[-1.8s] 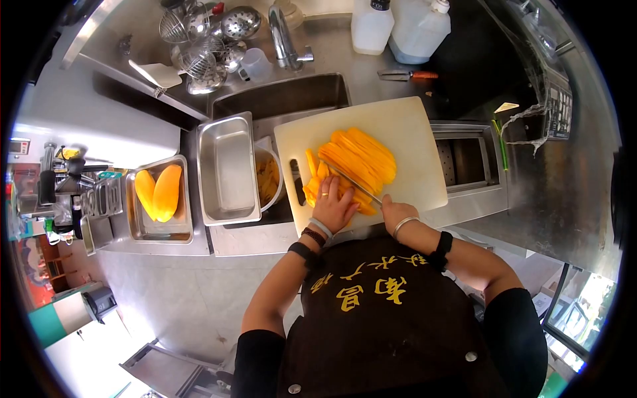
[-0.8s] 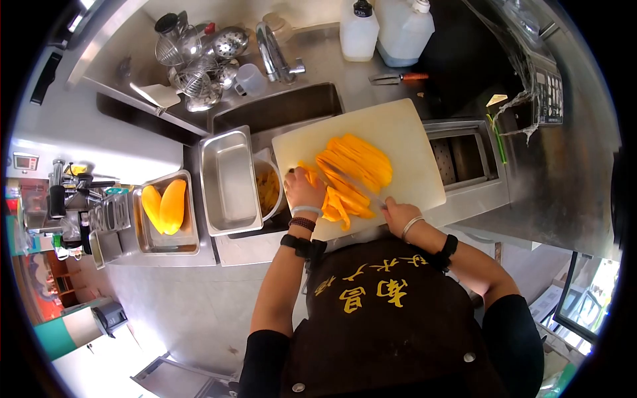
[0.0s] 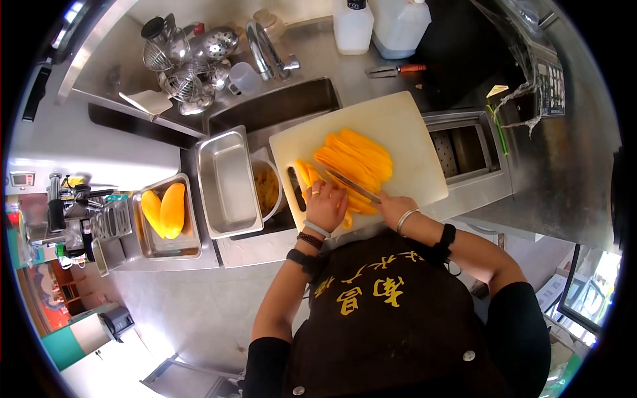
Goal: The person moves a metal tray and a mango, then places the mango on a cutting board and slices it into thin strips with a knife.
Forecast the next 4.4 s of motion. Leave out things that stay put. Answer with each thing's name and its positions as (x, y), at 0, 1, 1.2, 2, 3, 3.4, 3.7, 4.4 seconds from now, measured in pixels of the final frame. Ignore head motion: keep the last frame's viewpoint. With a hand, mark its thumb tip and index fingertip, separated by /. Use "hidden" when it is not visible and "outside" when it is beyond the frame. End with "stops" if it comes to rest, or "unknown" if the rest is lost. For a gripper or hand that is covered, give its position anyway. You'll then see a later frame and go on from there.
kitchen knife: (353, 185) (360, 194) (360, 196) (362, 188) (363, 196) (365, 184) (364, 193) (358, 191)
left hand: (343, 194)/(344, 189) (346, 210)/(346, 197) (353, 213)/(355, 200) (353, 211)/(358, 198) (353, 209)/(355, 200) (354, 199)/(351, 186) (358, 202)/(352, 189) (350, 204)/(348, 192)
right hand: (382, 203)/(385, 200) (387, 209)/(394, 205) (390, 213)/(394, 209) (387, 204)/(394, 200) (389, 212)/(396, 208) (391, 204)/(398, 201) (389, 211)/(396, 208) (380, 212)/(387, 208)

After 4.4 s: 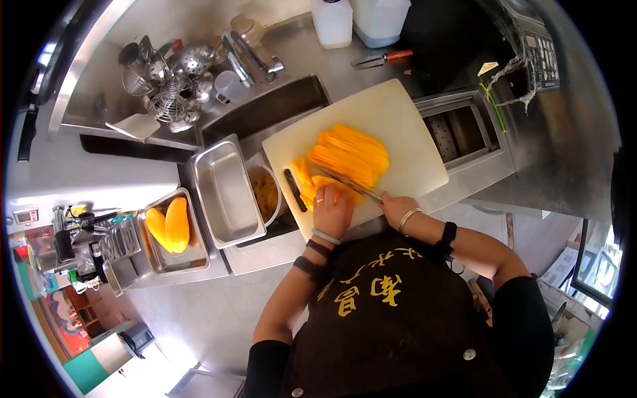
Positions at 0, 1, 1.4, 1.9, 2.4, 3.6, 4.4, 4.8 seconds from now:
kitchen knife: (356, 186) (356, 193) (348, 185) (347, 189) (347, 188) (347, 188) (343, 191) (344, 194)
left hand: (349, 200)/(345, 189) (343, 194)/(339, 185) (343, 195)/(339, 187) (341, 197)/(340, 188) (333, 195)/(334, 193) (328, 190)/(330, 186) (326, 204)/(317, 180) (329, 204)/(328, 187)
right hand: (380, 204)/(388, 200) (378, 213)/(386, 210) (371, 208)/(379, 205) (367, 207)/(373, 204) (370, 212)/(377, 209) (367, 209)/(374, 206) (365, 211)/(373, 209) (365, 218)/(374, 217)

